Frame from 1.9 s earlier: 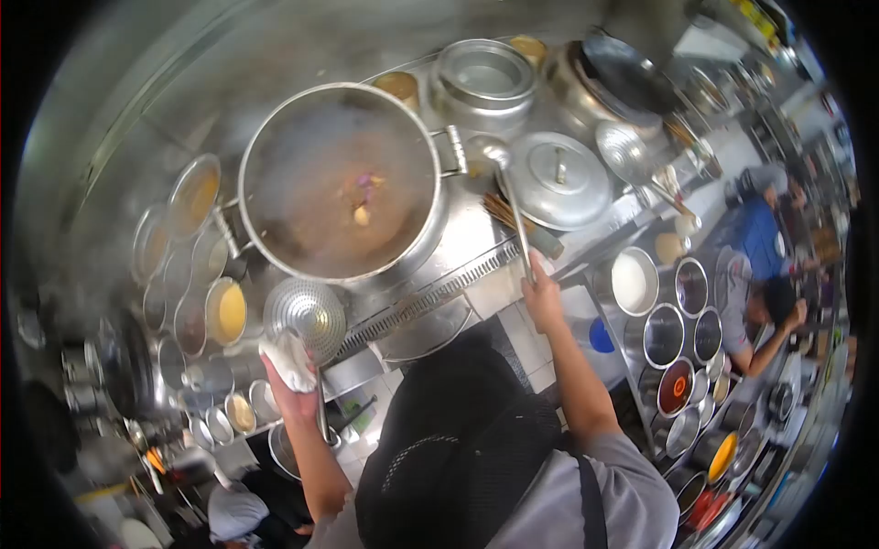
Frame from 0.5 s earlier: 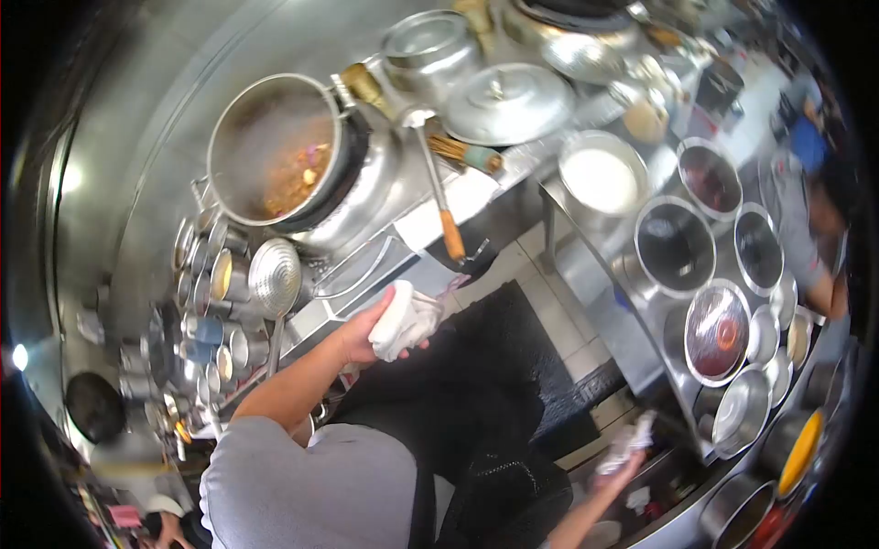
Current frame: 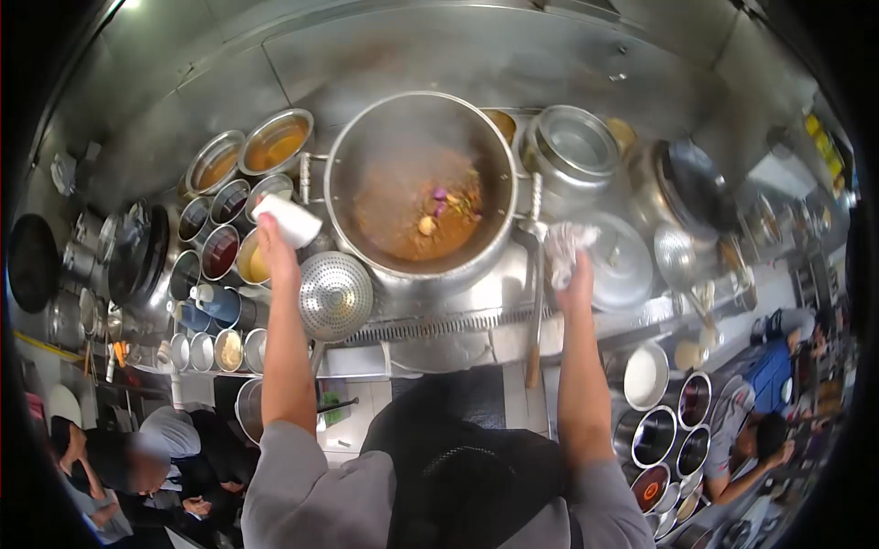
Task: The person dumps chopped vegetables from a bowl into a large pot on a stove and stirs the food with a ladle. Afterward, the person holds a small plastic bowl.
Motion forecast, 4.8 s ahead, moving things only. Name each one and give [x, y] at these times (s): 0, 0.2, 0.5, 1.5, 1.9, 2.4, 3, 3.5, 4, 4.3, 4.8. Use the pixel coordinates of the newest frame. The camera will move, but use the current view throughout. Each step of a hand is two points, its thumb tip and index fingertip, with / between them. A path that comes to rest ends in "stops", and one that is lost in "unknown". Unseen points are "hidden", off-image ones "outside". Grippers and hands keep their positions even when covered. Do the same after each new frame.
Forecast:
long metal ladle with wooden handle: [537, 295] [537, 295] [537, 295] [537, 295] [537, 295] [537, 295] [546, 279] [561, 212] [491, 193] [434, 203] [503, 172]
folded white towel: [287, 220] [306, 200] [304, 181] [306, 287] [414, 360] [448, 437] [297, 320] [292, 181] [300, 173] stops
crumpled white cloth: [567, 250] [541, 194] [537, 170] [601, 285] [551, 513] hidden hidden hidden hidden hidden hidden
left hand: [261, 215]/[263, 203] [290, 181]/[283, 177] [299, 158]/[284, 160] [289, 271]/[314, 261] [411, 334]/[430, 349] [451, 411]/[465, 425] [267, 309]/[295, 297] [267, 171]/[269, 164] [310, 169]/[290, 179] [311, 169]/[291, 180] [305, 165]/[289, 174]
right hand: [576, 251]/[567, 239] [542, 198]/[537, 194] [533, 165]/[529, 162] [602, 283]/[606, 279] [555, 513]/[561, 509] [571, 540]/[565, 540] [534, 348]/[550, 323] [641, 281]/[629, 234] [529, 211]/[518, 186] [460, 223]/[452, 198] [578, 182]/[540, 146]

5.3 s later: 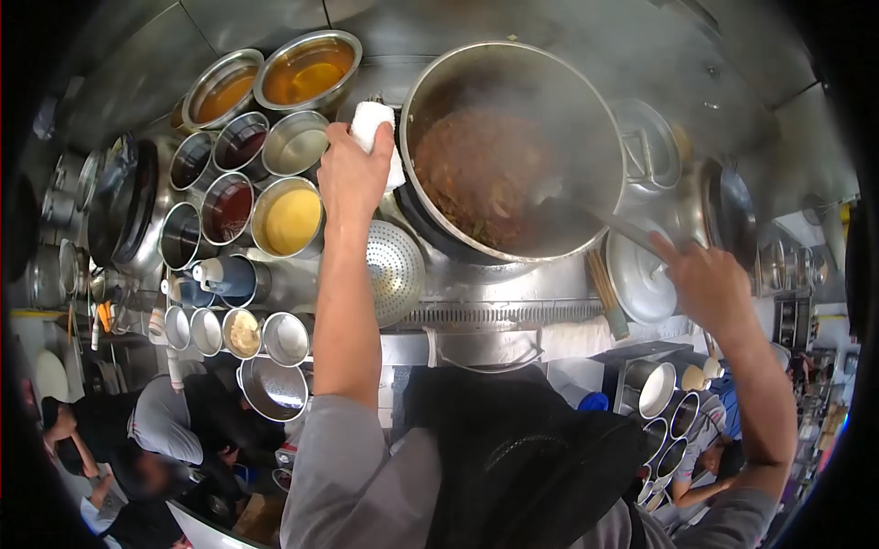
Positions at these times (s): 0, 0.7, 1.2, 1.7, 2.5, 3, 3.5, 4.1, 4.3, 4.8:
long metal ladle with wooden handle: [611, 224] [569, 233] [685, 250] [583, 203] [563, 232] [602, 145] [634, 223] [566, 274] [553, 270] [580, 234]
folded white towel: [376, 135] [380, 132] [344, 185] [355, 200] [469, 257] [434, 291] [369, 153] [377, 152] [384, 145] [385, 117]
left hand: [387, 127]/[345, 130] [389, 129]/[351, 134] [329, 168]/[325, 174] [339, 193]/[339, 192] [460, 253]/[445, 246] [424, 286]/[409, 274] [371, 149]/[345, 143] [381, 148]/[353, 149] [398, 144]/[355, 143] [408, 124]/[357, 123]
right hand: [682, 275]/[664, 236] [645, 300]/[629, 254] [765, 326]/[747, 275] [631, 263]/[625, 227] [643, 301]/[626, 257] [658, 210]/[657, 174] [667, 272]/[675, 264] [597, 312]/[608, 310] [598, 326]/[602, 326] [600, 318]/[609, 311]

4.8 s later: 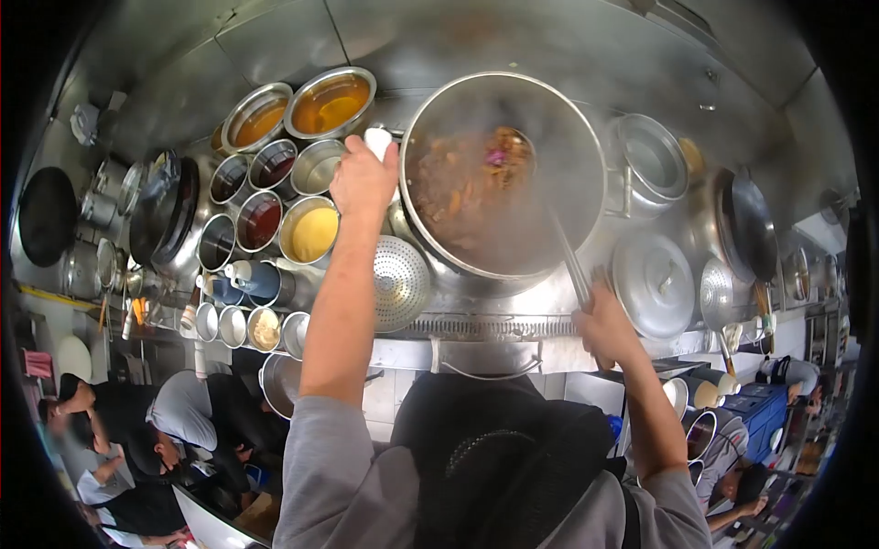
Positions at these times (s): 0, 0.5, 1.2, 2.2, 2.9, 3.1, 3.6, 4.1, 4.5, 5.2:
long metal ladle with wooden handle: [563, 240] [593, 202] [596, 158] [618, 205] [561, 169] [558, 186] [632, 218] [597, 196] [591, 174] [594, 231]
folded white towel: [378, 143] [375, 156] [372, 161] [367, 200] [411, 338] [423, 330] [452, 267] [470, 250] stops
left hand: [395, 148]/[357, 148] [392, 141]/[350, 146] [390, 141]/[347, 150] [360, 192]/[352, 193] [383, 328]/[416, 321] [394, 323]/[420, 312] [453, 283]/[435, 257] [486, 241]/[435, 239] stops
right hand: [577, 316]/[587, 310] [623, 291]/[630, 278] [648, 242]/[653, 230] [708, 251]/[680, 205] [622, 239]/[619, 204] [597, 215]/[581, 182] [721, 244]/[692, 216] [655, 227]/[634, 203] [630, 222]/[623, 198] [692, 275]/[656, 234]

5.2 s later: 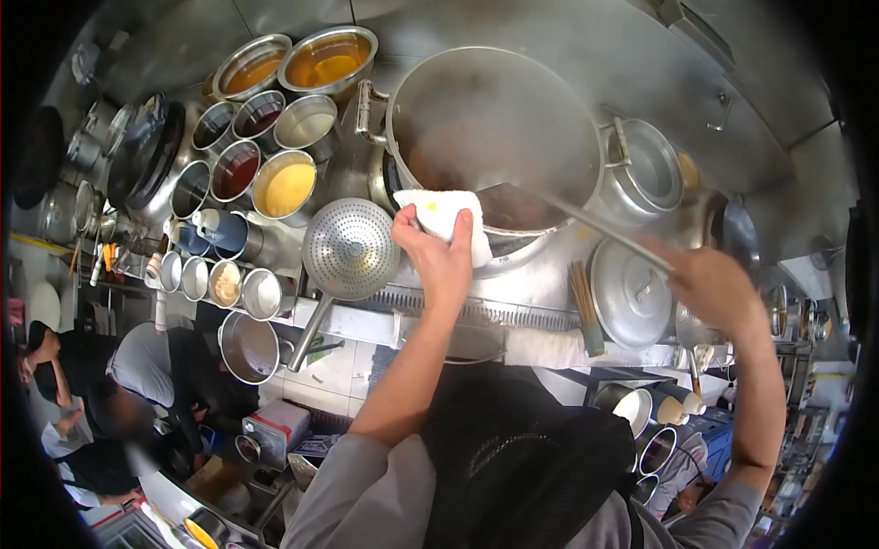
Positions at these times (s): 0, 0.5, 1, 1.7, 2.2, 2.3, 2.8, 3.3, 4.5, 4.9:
long metal ladle with wooden handle: [584, 220] [616, 209] [565, 181] [625, 213] [580, 201] [571, 191] [534, 199] [625, 221] [618, 208] [570, 215]
right hand: [682, 284]/[650, 234] [717, 233]/[685, 209] [608, 224]/[586, 186] [736, 270]/[696, 226] [671, 222]/[629, 198] [650, 224]/[617, 196] [598, 253]/[573, 210] [737, 271]/[698, 230] [705, 269]/[686, 227] [621, 264]/[607, 225]

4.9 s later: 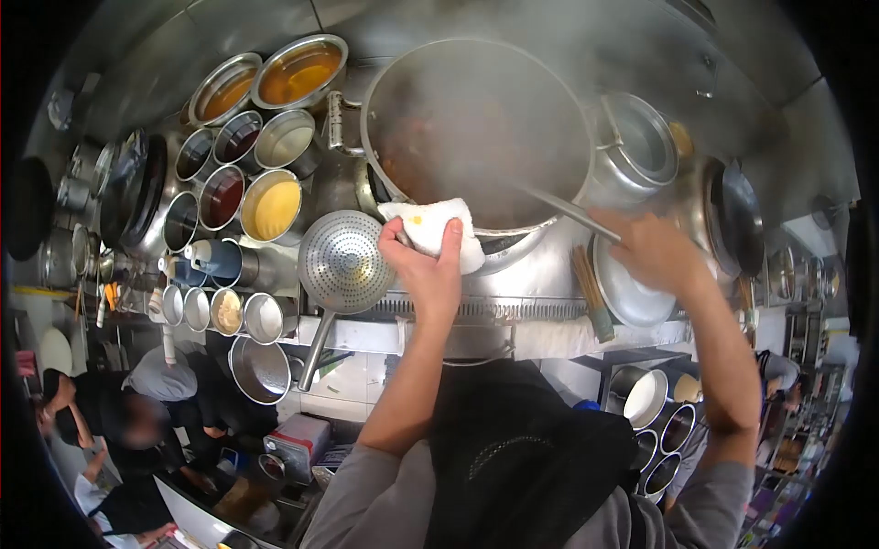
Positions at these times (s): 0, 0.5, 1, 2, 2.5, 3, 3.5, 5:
large steel stockpot: [477, 137] [467, 134] [461, 143] [454, 140] [461, 147] [457, 138] [466, 139] [474, 138]
long metal ladle with wooden handle: [563, 207] [554, 165] [536, 223] [507, 220] [628, 197] [569, 177] [521, 217] [520, 196]
right hand: [621, 254]/[603, 214] [571, 197]/[571, 169] [635, 295]/[603, 239] [577, 270]/[548, 219] [757, 294]/[721, 234] [651, 208]/[610, 174] [603, 266]/[562, 218] [601, 259]/[569, 214]

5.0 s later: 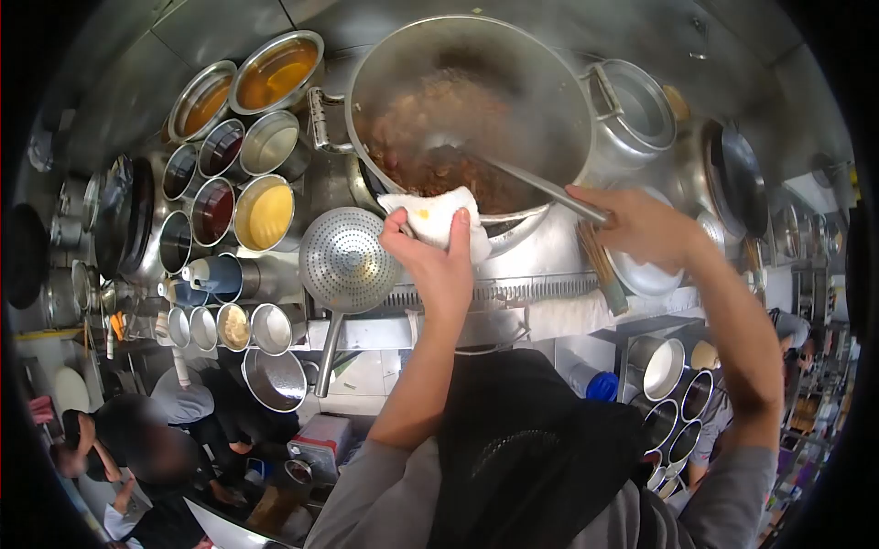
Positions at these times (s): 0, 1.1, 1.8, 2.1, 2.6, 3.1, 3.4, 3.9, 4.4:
long metal ladle with wooden handle: [525, 177] [571, 157] [568, 140] [538, 184] [654, 180] [559, 136] [532, 179] [652, 169] [571, 200]
right hand: [616, 237]/[578, 191] [652, 195]/[613, 166] [595, 176]/[580, 135] [624, 245]/[579, 191] [766, 230]/[727, 193] [620, 171]/[579, 133] [618, 226]/[577, 183] [784, 246]/[745, 182] [667, 235]/[626, 197]

